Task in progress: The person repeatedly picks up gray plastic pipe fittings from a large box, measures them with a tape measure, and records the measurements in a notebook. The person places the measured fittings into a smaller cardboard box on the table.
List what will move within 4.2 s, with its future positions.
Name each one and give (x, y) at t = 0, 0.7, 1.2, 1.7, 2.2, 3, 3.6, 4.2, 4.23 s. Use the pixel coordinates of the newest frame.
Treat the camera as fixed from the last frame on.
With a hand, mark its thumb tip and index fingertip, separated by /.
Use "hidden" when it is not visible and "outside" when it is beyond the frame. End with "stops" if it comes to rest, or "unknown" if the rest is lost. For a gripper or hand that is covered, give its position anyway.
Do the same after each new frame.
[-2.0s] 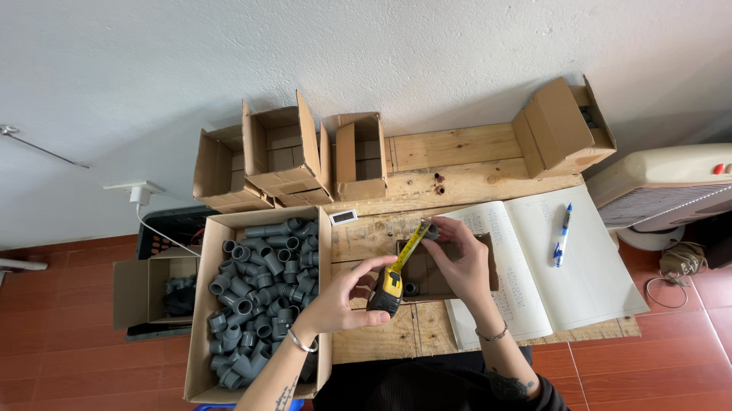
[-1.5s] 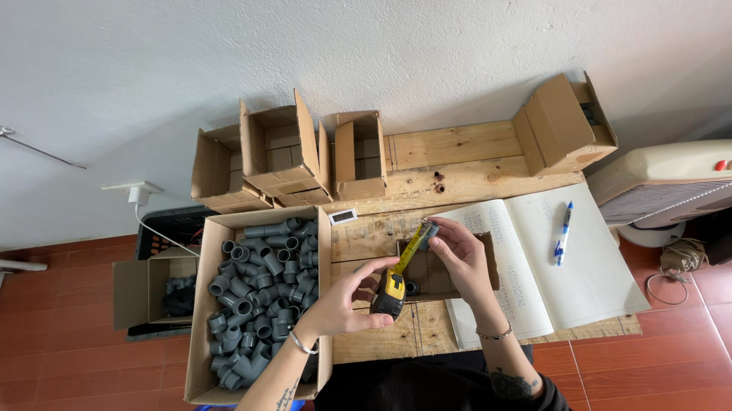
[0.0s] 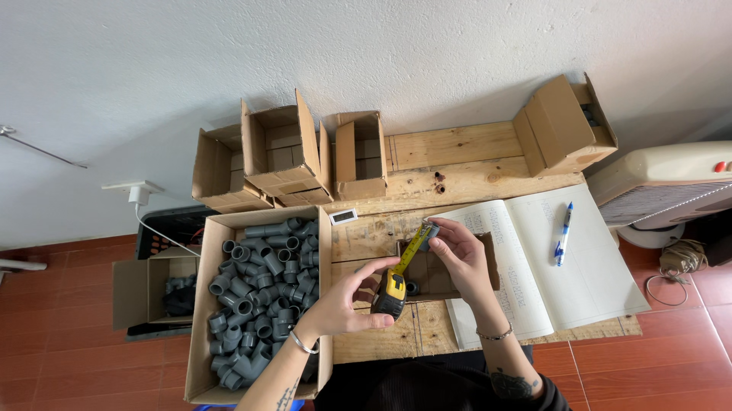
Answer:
right hand: (431, 237)/(430, 217) (446, 229)/(432, 219) (444, 231)/(429, 219) (444, 232)/(430, 220) (444, 234)/(432, 221) (427, 244)/(435, 223) stops

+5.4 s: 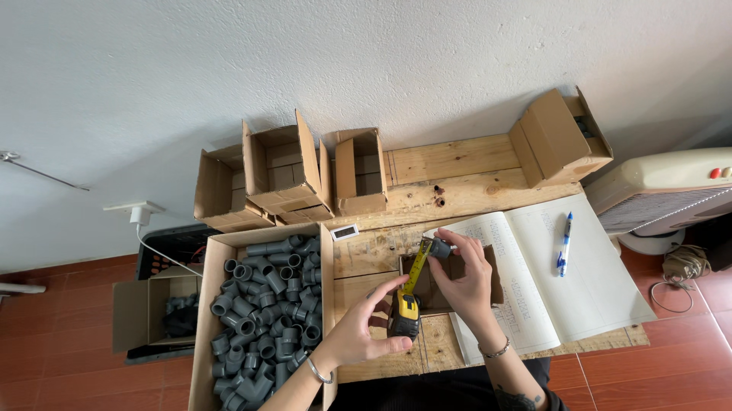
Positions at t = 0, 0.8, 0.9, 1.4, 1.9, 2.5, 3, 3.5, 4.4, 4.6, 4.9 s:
yellow and black tape measure: (405, 314) (405, 314) (406, 314) (405, 315) (392, 297) (375, 309) (364, 301) stops
gray pipe fitting: (438, 249) (438, 250) (439, 250) (438, 250) (441, 247) (425, 264) (420, 283) (418, 287) (412, 289) stops
blue and white pen: (565, 244) (565, 244) (565, 244) (565, 244) (565, 244) (565, 244) (565, 244) (565, 244) (572, 245) (578, 241) (580, 223)
left hand: (412, 341)/(410, 278) (412, 341)/(410, 278) (412, 342)/(411, 278) (412, 342)/(411, 278) (400, 329)/(389, 266) (384, 326)/(376, 295) (404, 319)/(404, 285) stops
right hand: (433, 257)/(439, 233) (433, 257)/(437, 235) (433, 257)/(437, 235) (432, 257)/(437, 235) (437, 256)/(437, 236) (422, 272)/(428, 258) (412, 280)/(425, 277) (416, 283)/(420, 281) (575, 235)/(565, 219) (579, 235)/(584, 223) (556, 219)/(551, 210)

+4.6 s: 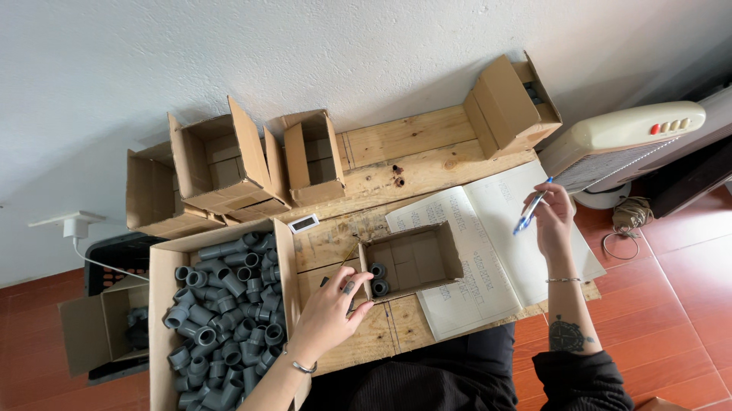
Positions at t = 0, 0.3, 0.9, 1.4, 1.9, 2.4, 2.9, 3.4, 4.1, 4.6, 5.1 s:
blue and white pen: (533, 207) (534, 189) (523, 194) (532, 206) (522, 215) stops
left hand: (372, 303)/(370, 277) (372, 302)/(369, 276) (372, 302)/(371, 274) (373, 303)/(371, 276) (373, 305)/(372, 276) (373, 307)/(371, 275) (249, 368)/(238, 353) outside outside outside outside
right hand: (534, 201)/(537, 189) (511, 187)/(506, 179) (502, 187)/(498, 189) (521, 197)/(518, 187) (541, 211)/(521, 195) (544, 211)/(530, 203) (458, 219)/(446, 213) (448, 227)/(436, 223) (455, 223)/(446, 221) stops

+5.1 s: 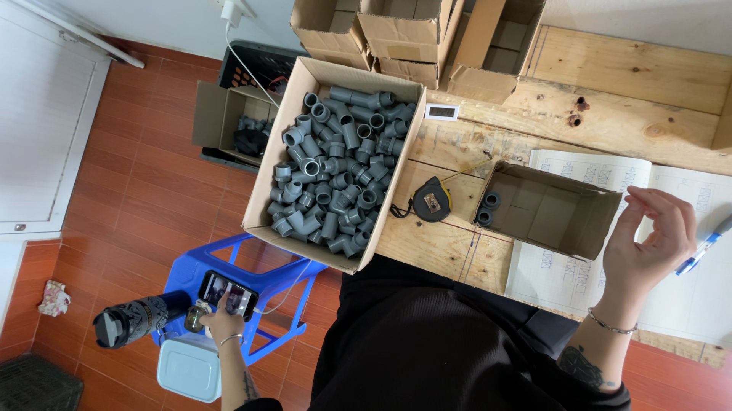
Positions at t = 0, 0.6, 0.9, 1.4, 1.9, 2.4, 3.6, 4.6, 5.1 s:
left hand: (229, 319)/(223, 292) (230, 318)/(232, 298) (228, 320)/(226, 295) (232, 319)/(227, 293) (231, 318)/(226, 291) (232, 319)/(226, 292) (231, 320)/(224, 294) (230, 319)/(225, 296) (219, 305)/(207, 278)

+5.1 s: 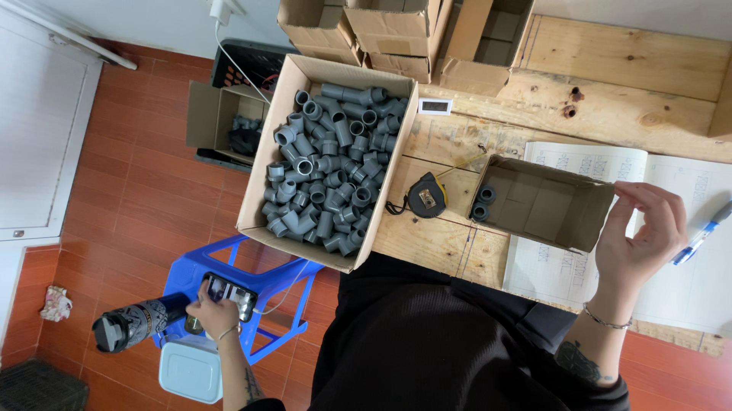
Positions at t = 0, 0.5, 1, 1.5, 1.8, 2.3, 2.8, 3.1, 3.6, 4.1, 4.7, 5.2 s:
yellow and black tape measure: (426, 196) (426, 196) (426, 196) (426, 196) (431, 197) (440, 199) (476, 192) (479, 209) (476, 210) (478, 212) (478, 212) (485, 219)
gray pipe fitting: hidden hidden (280, 189) (334, 184) (472, 216) (569, 175) (569, 157) (563, 159) (561, 161) (563, 163) (562, 162) (555, 159)
left hand: (216, 306)/(203, 280) (233, 212)/(231, 187) (293, 197)/(291, 179) (344, 188)/(334, 176) (477, 232)/(477, 213) (443, 221)/(450, 183) (481, 232)/(500, 165) (485, 240)/(505, 188) (484, 240)/(503, 189) (486, 241)/(504, 189) (487, 244)/(504, 191) (490, 250)/(509, 184)
right hand: (631, 196)/(618, 187) (638, 206)/(625, 199) (625, 204)/(613, 199) (562, 205)/(549, 197) (466, 221)/(465, 196) (551, 182)/(562, 159) (555, 165)/(578, 140) (549, 168)/(567, 147) (546, 170)/(565, 149) (547, 169)/(566, 150) (549, 169)/(566, 150) (552, 170)/(561, 143)

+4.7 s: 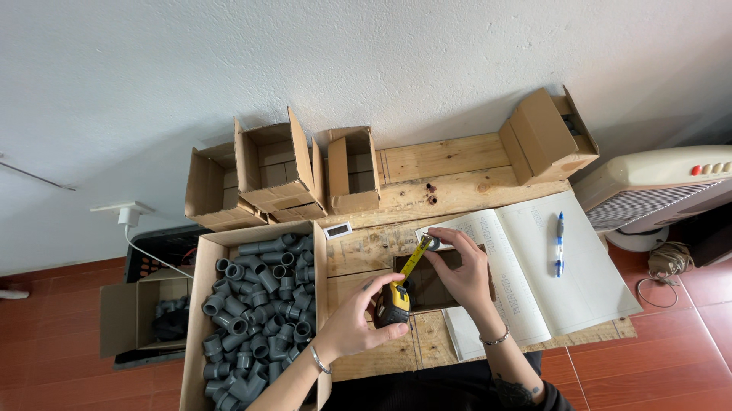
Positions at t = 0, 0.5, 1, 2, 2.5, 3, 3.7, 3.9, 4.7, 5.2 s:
right hand: (427, 250)/(429, 233) (426, 251)/(424, 230) (425, 251)/(424, 230) (426, 251)/(425, 232) (442, 244)/(432, 232) (444, 245)/(430, 235) (443, 245)/(430, 235) (444, 246)/(430, 234) (431, 253)/(442, 239) (426, 259)/(441, 244)

